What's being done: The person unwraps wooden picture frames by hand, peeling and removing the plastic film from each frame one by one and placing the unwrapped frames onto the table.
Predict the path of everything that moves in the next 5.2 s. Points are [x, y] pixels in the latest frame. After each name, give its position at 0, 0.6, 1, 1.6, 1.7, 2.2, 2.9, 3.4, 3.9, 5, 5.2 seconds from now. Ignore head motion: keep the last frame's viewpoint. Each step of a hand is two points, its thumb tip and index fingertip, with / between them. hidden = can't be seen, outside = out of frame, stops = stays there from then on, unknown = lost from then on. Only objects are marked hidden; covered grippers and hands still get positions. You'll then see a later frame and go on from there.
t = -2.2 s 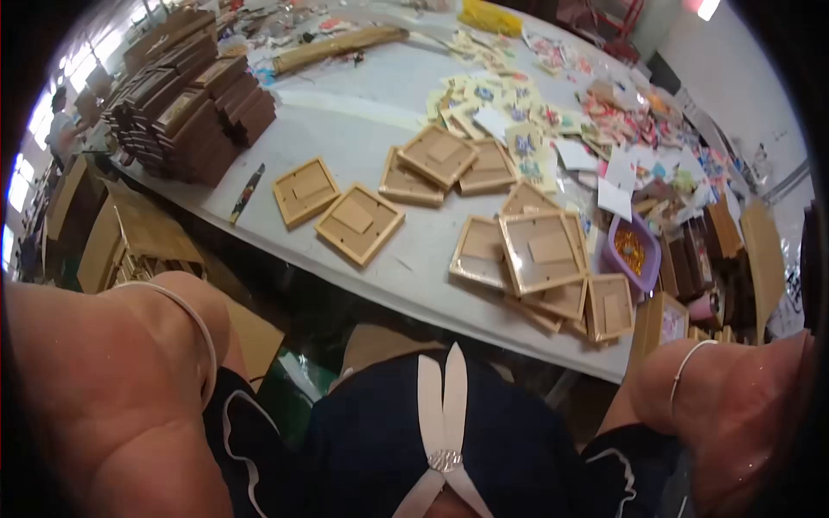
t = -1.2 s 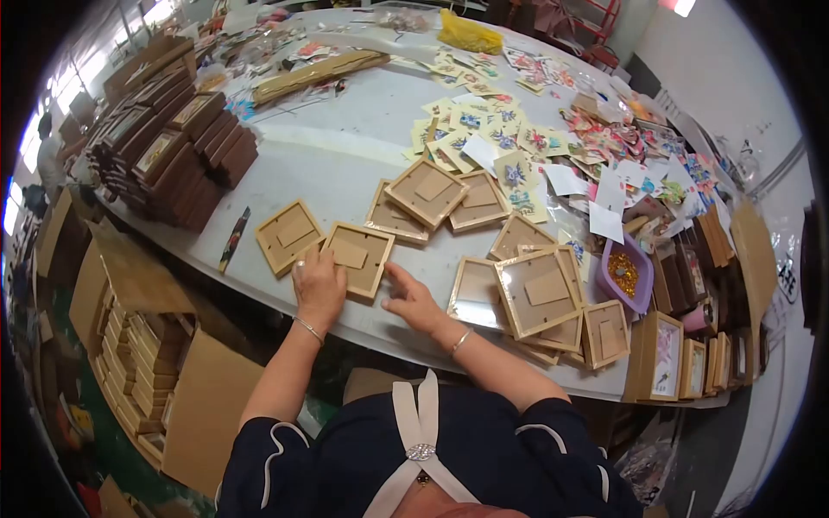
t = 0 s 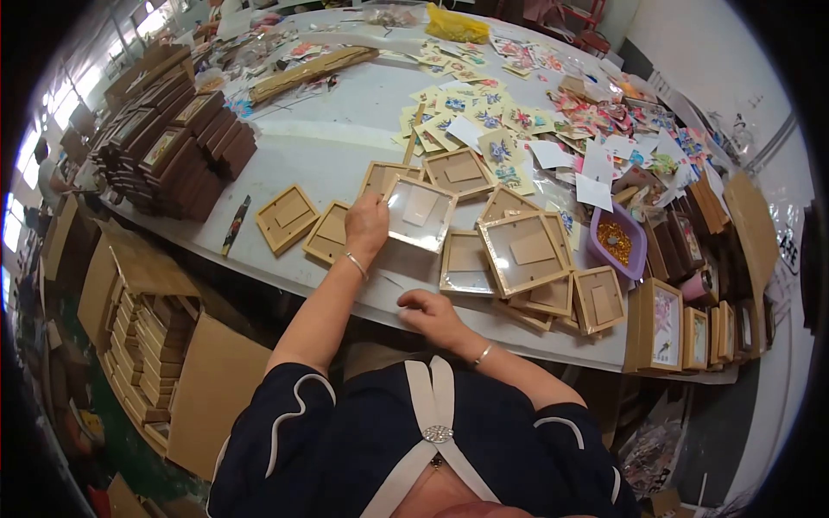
light wooden picture frame: [417, 214] [426, 310] [430, 321] [453, 312] [455, 312] [443, 336] [435, 340] [439, 329] [435, 304] [440, 317] [441, 320]
left hand: [381, 204]/[379, 209] [412, 308]/[412, 286] [417, 326]/[422, 304] [407, 341]/[408, 320] [418, 344]/[418, 322] [464, 376]/[476, 359] [455, 372]/[458, 368] [398, 301]/[402, 284] [396, 304]/[402, 287] [429, 304]/[425, 283] [432, 310]/[429, 289]
right hand: [405, 312]/[401, 302] [452, 293]/[440, 278] [465, 293]/[450, 288] [504, 289]/[475, 285] [509, 289]/[480, 283] [470, 291]/[451, 307] [452, 301]/[441, 315] [469, 284]/[448, 297] [488, 272]/[461, 273] [466, 300]/[456, 292] [465, 303]/[454, 293]

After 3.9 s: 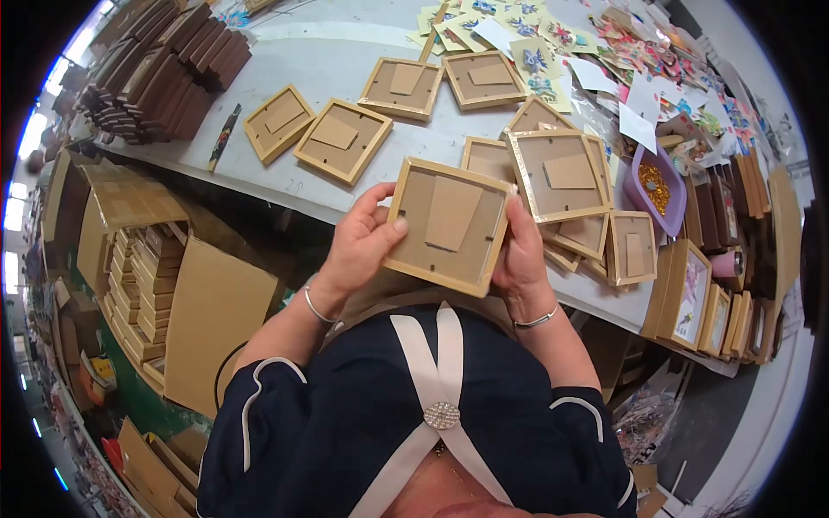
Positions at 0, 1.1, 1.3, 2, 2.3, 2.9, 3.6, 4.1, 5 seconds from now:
light wooden picture frame: [447, 225] [452, 243] [452, 246] [434, 280] [439, 246] [466, 171] [459, 190] [450, 280] [483, 267]
clear plastic film: hidden hidden hidden hidden hidden hidden hidden [561, 208] [458, 130]
left hand: [397, 222]/[406, 201] [438, 224]/[435, 198] [442, 232]/[440, 206] [425, 274]/[418, 273] [448, 240]/[451, 239] [432, 299]/[426, 295] [403, 207]/[407, 195] [403, 238]/[415, 236] [427, 253]/[440, 253]
right hand: [517, 192]/[482, 190] [486, 224]/[474, 213] [485, 228]/[471, 214] [461, 257]/[452, 264] [476, 224]/[469, 235] [533, 158]/[504, 152] [522, 192]/[504, 170] [606, 188]/[614, 166] [499, 110]/[471, 95]

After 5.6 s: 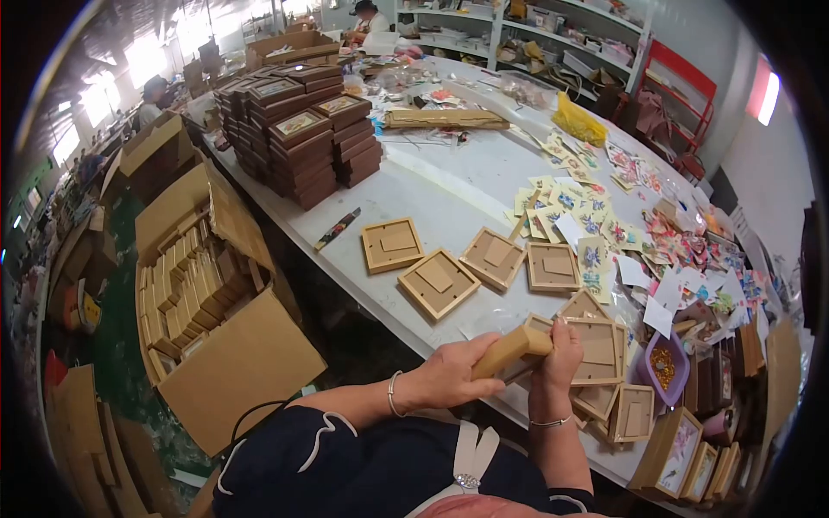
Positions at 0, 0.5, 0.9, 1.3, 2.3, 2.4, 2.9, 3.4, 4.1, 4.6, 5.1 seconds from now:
light wooden picture frame: [513, 356] [482, 372] [398, 227] [402, 233] stops
light wooden picture frame: [494, 258] [494, 258] [494, 258] [497, 258] [511, 340] [511, 348] [519, 364] [516, 367] [526, 375] [520, 376] [501, 381]
clear plastic film: [551, 339] [560, 381] [552, 464] hidden hidden hidden hidden hidden hidden hidden hidden
left hand: [496, 383]/[501, 354] [453, 372]/[467, 348] [406, 246]/[406, 228] [483, 243]/[472, 239] [495, 323]/[501, 297] [502, 331]/[510, 305] [513, 349]/[514, 327] [524, 361]/[530, 337] [533, 368]/[542, 348] [531, 372]/[538, 361] [520, 380]/[521, 378]
right hand: [561, 323]/[551, 334] [558, 381]/[551, 399] [552, 465]/[557, 467] [496, 354]/[508, 328] [536, 345]/[530, 330] [541, 352]/[536, 335] [553, 368]/[545, 354] [547, 366]/[537, 353] [536, 373]/[534, 355] [531, 376]/[528, 358] [532, 377]/[524, 369]

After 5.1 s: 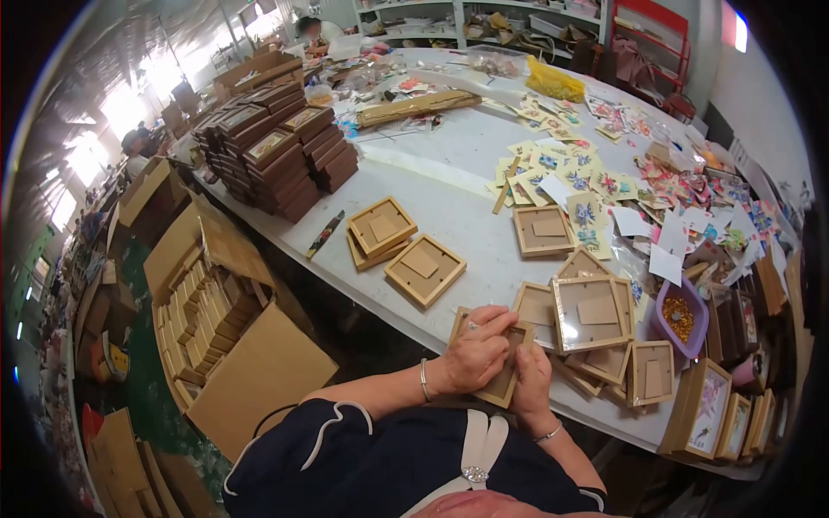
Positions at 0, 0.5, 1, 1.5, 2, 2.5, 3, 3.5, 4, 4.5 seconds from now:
light wooden picture frame: [490, 356] [475, 362] [546, 305] [493, 330] [506, 368] [510, 375] [515, 381] [416, 271] [425, 269] [425, 269]
clear plastic film: hidden hidden hidden hidden hidden hidden [545, 346] [596, 433] hidden hidden
left hand: [507, 353]/[507, 351] [498, 356]/[504, 351] [439, 367]/[440, 363] [460, 329]/[465, 316] [469, 359]/[465, 346] [474, 364]/[474, 352] [475, 386]/[469, 375] [392, 283]/[390, 282] [429, 227]/[418, 213] [560, 287]/[559, 290]
right hand: [522, 349]/[513, 340] [511, 344]/[501, 347] [587, 308]/[572, 299] [535, 328]/[525, 314] [514, 349]/[493, 339] [514, 353]/[503, 345] [529, 354]/[525, 354] [607, 410]/[610, 415] [622, 375]/[633, 356] [617, 330]/[612, 335]

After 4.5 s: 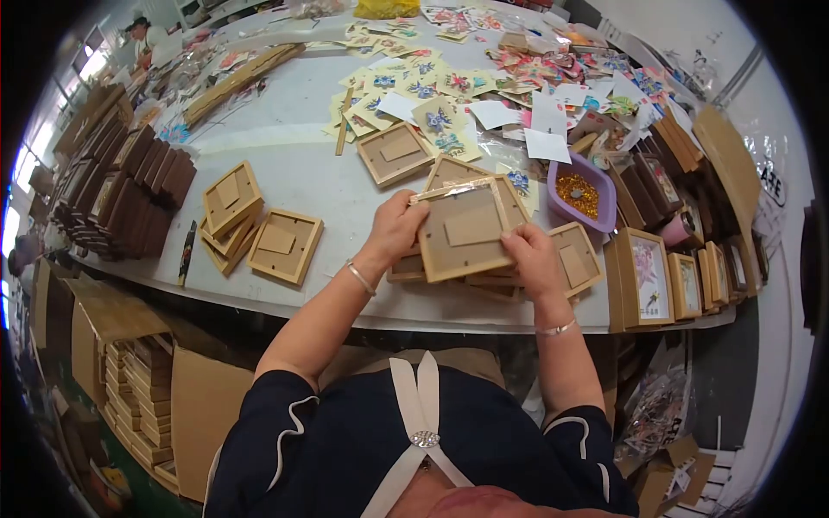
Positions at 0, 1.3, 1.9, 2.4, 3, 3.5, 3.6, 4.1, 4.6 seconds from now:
light wooden picture frame: [465, 229] [384, 347] [381, 356] [385, 341] [389, 347] [421, 274] [412, 277] [424, 255] [415, 229]
clear plastic film: hidden hidden hidden hidden hidden hidden hidden [357, 326] [445, 241]
left hand: [425, 209]/[427, 211] [381, 325]/[374, 313] [376, 341]/[368, 330] [382, 336]/[379, 339] [412, 332]/[403, 337] [390, 365]/[381, 362] [373, 346]/[370, 346] [340, 270]/[342, 269] [386, 265]/[392, 271]
right hand: [510, 232]/[506, 239] [411, 310]/[407, 310] [408, 320]/[400, 317] [418, 311]/[415, 310] [419, 302]/[411, 310] [476, 234]/[459, 238] [466, 241]/[449, 245] [483, 239]/[468, 233] [417, 291]/[419, 256]

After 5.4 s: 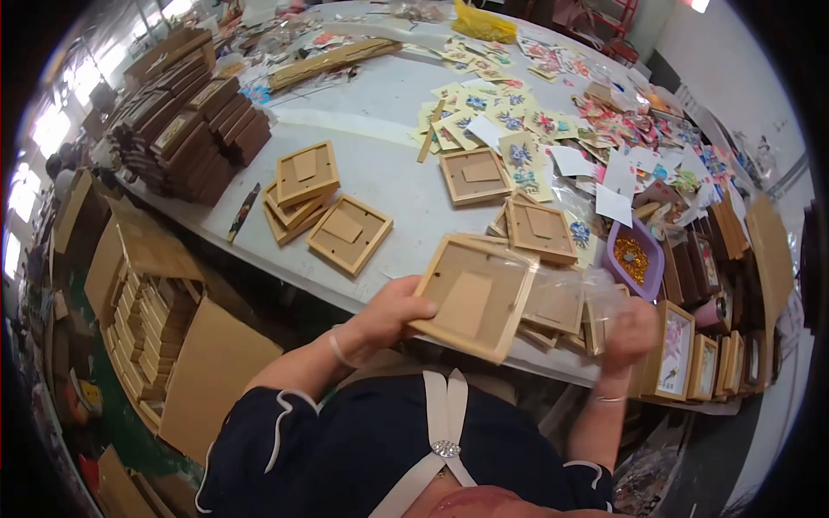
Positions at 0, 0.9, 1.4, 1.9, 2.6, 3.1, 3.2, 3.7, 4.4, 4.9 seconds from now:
light wooden picture frame: [474, 297] [375, 157] stops
light wooden picture frame: [475, 175] [475, 175] [478, 174] [485, 181] [447, 304] [431, 364] [451, 348] [491, 304] [493, 326] [478, 364]
clear plastic film: [570, 293] [661, 336] [648, 342] stops
clear plastic film: hidden hidden hidden hidden hidden hidden hidden hidden [479, 267] [458, 296]
left hand: [437, 313]/[443, 305] [439, 181]/[422, 173] [453, 181]/[443, 180] [442, 190]/[442, 177] [475, 316]/[484, 295] [448, 390]/[456, 387] [449, 401]/[457, 401] [432, 351]/[429, 351] [414, 254]/[424, 241] [466, 356]/[464, 336]
right hand: [627, 309]/[625, 305] [636, 340]/[642, 332] [510, 190]/[518, 192] [529, 180]/[519, 179] [481, 301]/[474, 291] [471, 353]/[466, 351] [493, 345]/[484, 344] [533, 300]/[520, 304] [534, 326]/[526, 311] [506, 325]/[495, 325]

